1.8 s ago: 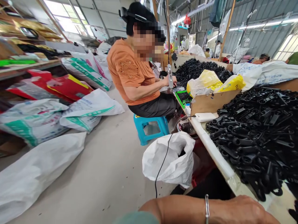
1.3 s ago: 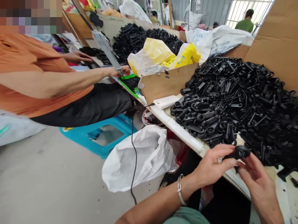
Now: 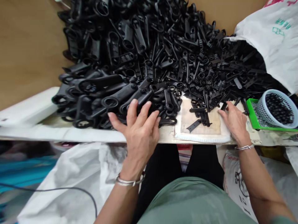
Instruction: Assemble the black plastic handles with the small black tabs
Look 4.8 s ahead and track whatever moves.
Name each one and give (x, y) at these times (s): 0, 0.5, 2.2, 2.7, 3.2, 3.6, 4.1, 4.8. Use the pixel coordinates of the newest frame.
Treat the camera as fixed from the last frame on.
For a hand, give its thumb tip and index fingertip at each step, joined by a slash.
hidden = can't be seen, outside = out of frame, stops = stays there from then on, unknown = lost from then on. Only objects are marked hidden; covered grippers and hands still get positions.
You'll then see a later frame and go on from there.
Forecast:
black plastic handle: hidden (189, 140) (168, 124) (172, 126) (176, 128) (170, 134) (173, 134) (175, 134)
left hand: (157, 121)/(161, 113) (183, 134)/(185, 124) (174, 131)/(171, 115) unknown
right hand: (223, 110)/(226, 103) (203, 137)/(198, 135) unknown

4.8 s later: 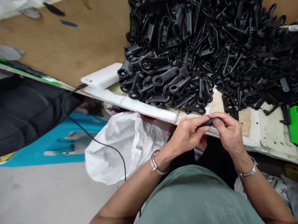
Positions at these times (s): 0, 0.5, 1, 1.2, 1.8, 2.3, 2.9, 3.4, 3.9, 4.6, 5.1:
black plastic handle: (208, 123) (210, 123) (213, 120) (212, 119) (211, 109) (221, 116) (211, 110) (223, 123) (216, 114) (175, 71) (174, 72)
left hand: (210, 127)/(214, 122) (211, 127)/(218, 122) (212, 124)/(219, 119) (211, 122)/(216, 113) (221, 116)/(220, 112) (222, 128)/(225, 122) (221, 115)/(222, 111) (219, 127)/(222, 125) (211, 118)/(216, 112) (170, 74)/(178, 72) (185, 105)/(193, 98)
right hand: (211, 119)/(207, 117) (211, 124)/(211, 115) (214, 121)/(212, 115) (217, 119)/(216, 113) (218, 120)/(216, 119) (217, 121)/(216, 113) (217, 122)/(221, 114) (224, 125)/(224, 114) (229, 109)/(223, 103) (265, 115)/(264, 110) unknown

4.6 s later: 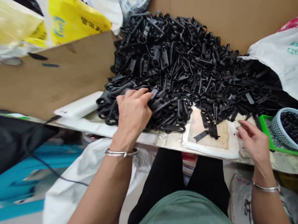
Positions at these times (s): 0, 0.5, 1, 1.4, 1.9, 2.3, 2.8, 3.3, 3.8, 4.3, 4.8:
black plastic handle: hidden hidden (182, 132) (192, 166) (193, 143) (195, 143) (194, 147) (196, 146) (191, 145) (193, 148) (167, 99)
small black tab: hidden hidden hidden hidden (229, 134) (215, 142) (195, 142) (195, 143) (191, 144) hidden hidden
left hand: (146, 100)/(155, 97) (161, 127)/(169, 119) (172, 143)/(185, 128) (188, 156)/(184, 155) (185, 148)/(191, 139) (192, 145)/(195, 138) (188, 146)/(194, 142) (189, 149)/(195, 139) (192, 152)/(194, 141) (191, 154)/(196, 149) (171, 105)/(177, 101)

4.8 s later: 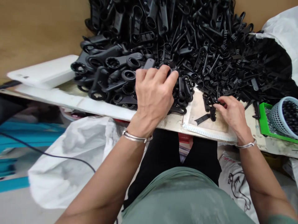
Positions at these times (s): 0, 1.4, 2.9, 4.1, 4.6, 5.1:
black plastic handle: (169, 73) (178, 89) stops
black plastic handle: hidden (195, 132) (196, 129) (199, 130) (196, 127) (197, 125)
small black tab: hidden hidden (226, 124) (205, 125) (206, 123) (201, 123)
left hand: (174, 80)/(181, 77) (201, 131)/(200, 129) (195, 129)/(200, 123) (199, 126)/(201, 118) (200, 128)/(195, 111) (204, 136)/(197, 110)
right hand: (216, 104)/(217, 102) (215, 117)/(210, 117) (227, 122)/(224, 119) (208, 123)/(203, 122) (205, 122)/(208, 117) (200, 123)/(203, 119)

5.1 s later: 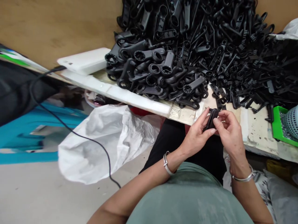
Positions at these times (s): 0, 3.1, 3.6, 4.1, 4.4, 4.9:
black plastic handle: (210, 120) hidden hidden (219, 122) (219, 121) (218, 118)

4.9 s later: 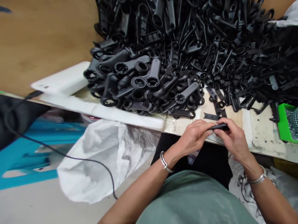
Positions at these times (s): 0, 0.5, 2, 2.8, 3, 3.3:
black plastic handle: (218, 127) (175, 91) hidden (176, 99) stops
black plastic handle: hidden hidden hidden (229, 146) (217, 141) (207, 133)
left hand: (214, 132)/(219, 128) (179, 105)/(188, 97) (188, 113)/(198, 105) (216, 141)/(228, 136) (209, 141)/(218, 135) (209, 132)/(208, 123)
right hand: (214, 128)/(215, 123) (231, 110)/(227, 109) (257, 115)/(256, 107) (236, 154)/(230, 142) (234, 138)/(230, 132) (230, 124)/(227, 124)

